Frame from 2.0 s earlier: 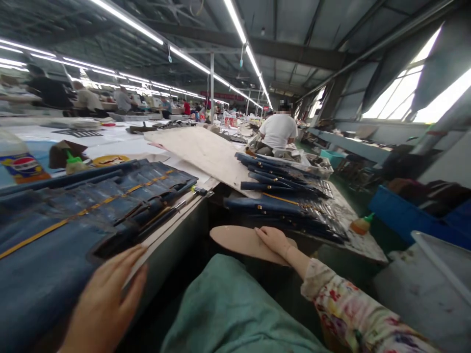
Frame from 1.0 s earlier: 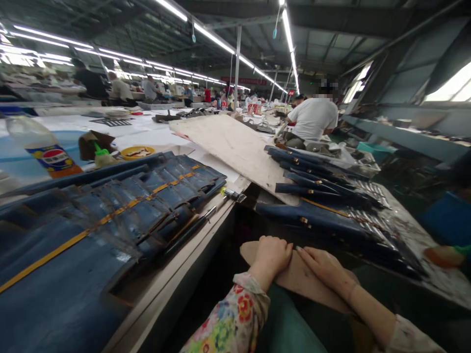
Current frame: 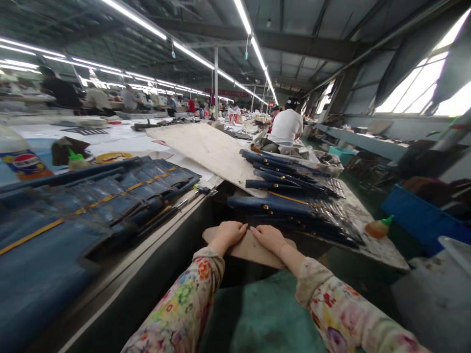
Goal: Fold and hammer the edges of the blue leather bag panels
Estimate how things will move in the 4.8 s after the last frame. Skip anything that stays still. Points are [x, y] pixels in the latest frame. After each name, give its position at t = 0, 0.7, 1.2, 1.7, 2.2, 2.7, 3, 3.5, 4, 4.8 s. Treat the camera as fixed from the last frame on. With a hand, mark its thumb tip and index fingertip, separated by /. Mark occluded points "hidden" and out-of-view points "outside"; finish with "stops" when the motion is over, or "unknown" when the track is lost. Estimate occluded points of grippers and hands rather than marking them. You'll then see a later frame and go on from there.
left hand: [248, 226]/[242, 233] [251, 224]/[245, 235] [251, 222]/[246, 234] [260, 226]/[253, 235] [265, 228]/[258, 236] [264, 229]/[260, 233] [210, 244]/[212, 229] [153, 250]/[155, 238] [175, 214]/[165, 213] unknown
right hand: [251, 230]/[258, 238] [256, 235]/[260, 241] [258, 235]/[259, 238] [266, 233]/[270, 241] [272, 233]/[275, 243] [273, 236]/[273, 245] [274, 244]/[270, 245] [274, 243]/[270, 246] [275, 238]/[271, 243] [277, 239]/[272, 244]

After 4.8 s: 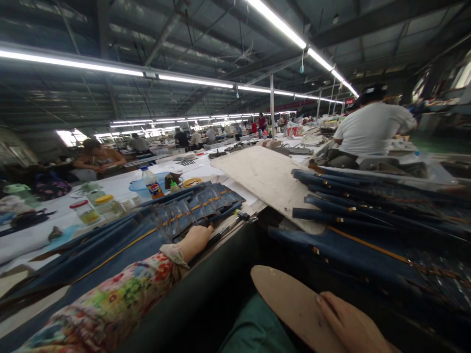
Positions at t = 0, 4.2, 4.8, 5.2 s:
blue leather panel with yellow seams: [136, 245] [320, 300] [324, 315] [326, 322]
small metal seam-pressing tool: hidden [402, 281] outside outside
right hand: [324, 304]/[319, 307] [364, 278]/[365, 271] unknown

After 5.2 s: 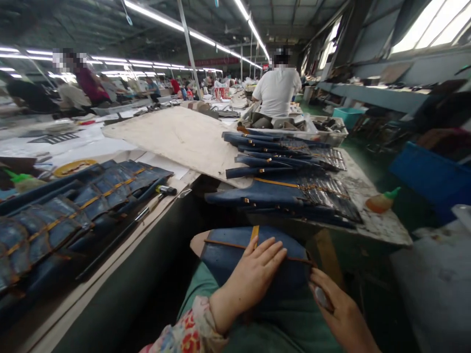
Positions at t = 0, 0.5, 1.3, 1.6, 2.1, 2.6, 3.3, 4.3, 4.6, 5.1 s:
small metal seam-pressing tool: [322, 297] [324, 266] [314, 255] [305, 262] [290, 260] [265, 255] [258, 256] [255, 246] [253, 250] [233, 250]
left hand: [273, 270]/[287, 253] [271, 274]/[285, 260] [304, 279]/[305, 259] [296, 277]/[300, 261] [279, 273]/[286, 258] [252, 267]/[259, 252] [243, 271]/[249, 255] [246, 271]/[252, 257] [239, 269]/[247, 255] [223, 265]/[230, 250]
right hand: [315, 291]/[308, 276] [311, 258]/[304, 249] [321, 265]/[314, 248] [316, 275]/[306, 258] [299, 274]/[290, 257] [271, 267]/[263, 253] [264, 263]/[257, 256] [263, 253]/[253, 245] [262, 256]/[250, 249] [242, 255]/[230, 250]

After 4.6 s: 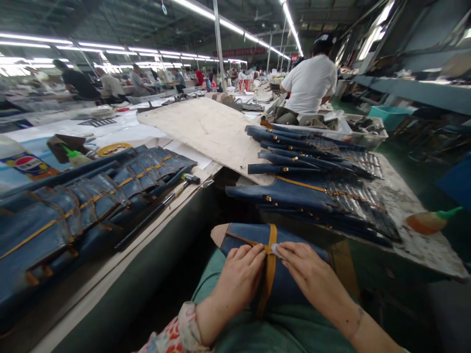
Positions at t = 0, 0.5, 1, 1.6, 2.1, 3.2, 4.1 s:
hammer with black handle: [167, 201] [167, 201] [167, 201] [167, 201] [165, 202] [238, 266] [241, 264]
small metal seam-pressing tool: [277, 250] [254, 246] [229, 238] [263, 251] [287, 266] [299, 273] [305, 279]
left hand: [260, 266]/[268, 254] [244, 260]/[252, 245] [222, 250]/[227, 237] [225, 252]/[229, 237] [154, 216]/[151, 209] [222, 289]/[221, 295] [227, 291]/[227, 292]
right hand: [287, 258]/[273, 249] [263, 253]/[251, 245] [236, 244]/[227, 239] [276, 259]/[257, 252] [296, 283]/[284, 266] [310, 293]/[298, 271] [317, 302]/[304, 278]

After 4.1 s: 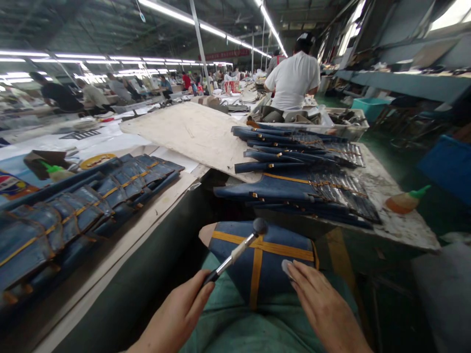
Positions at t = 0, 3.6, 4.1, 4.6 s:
blue leather panel with yellow seams: [261, 260] [245, 201] stops
blue leather panel with yellow seams: [55, 227] outside outside outside
hammer with black handle: [228, 261] [166, 194] stops
small metal seam-pressing tool: [288, 268] hidden hidden [176, 275]
left hand: [213, 288]/[215, 289] outside unknown

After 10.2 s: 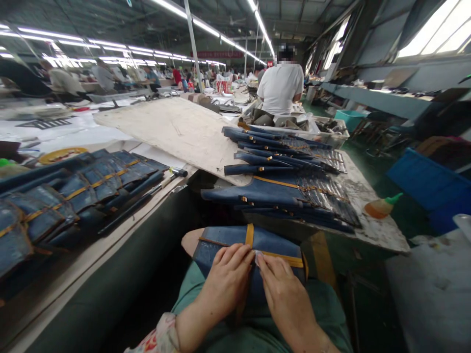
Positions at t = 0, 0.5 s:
left hand: [247, 267]/[256, 254] [241, 282]/[250, 261]

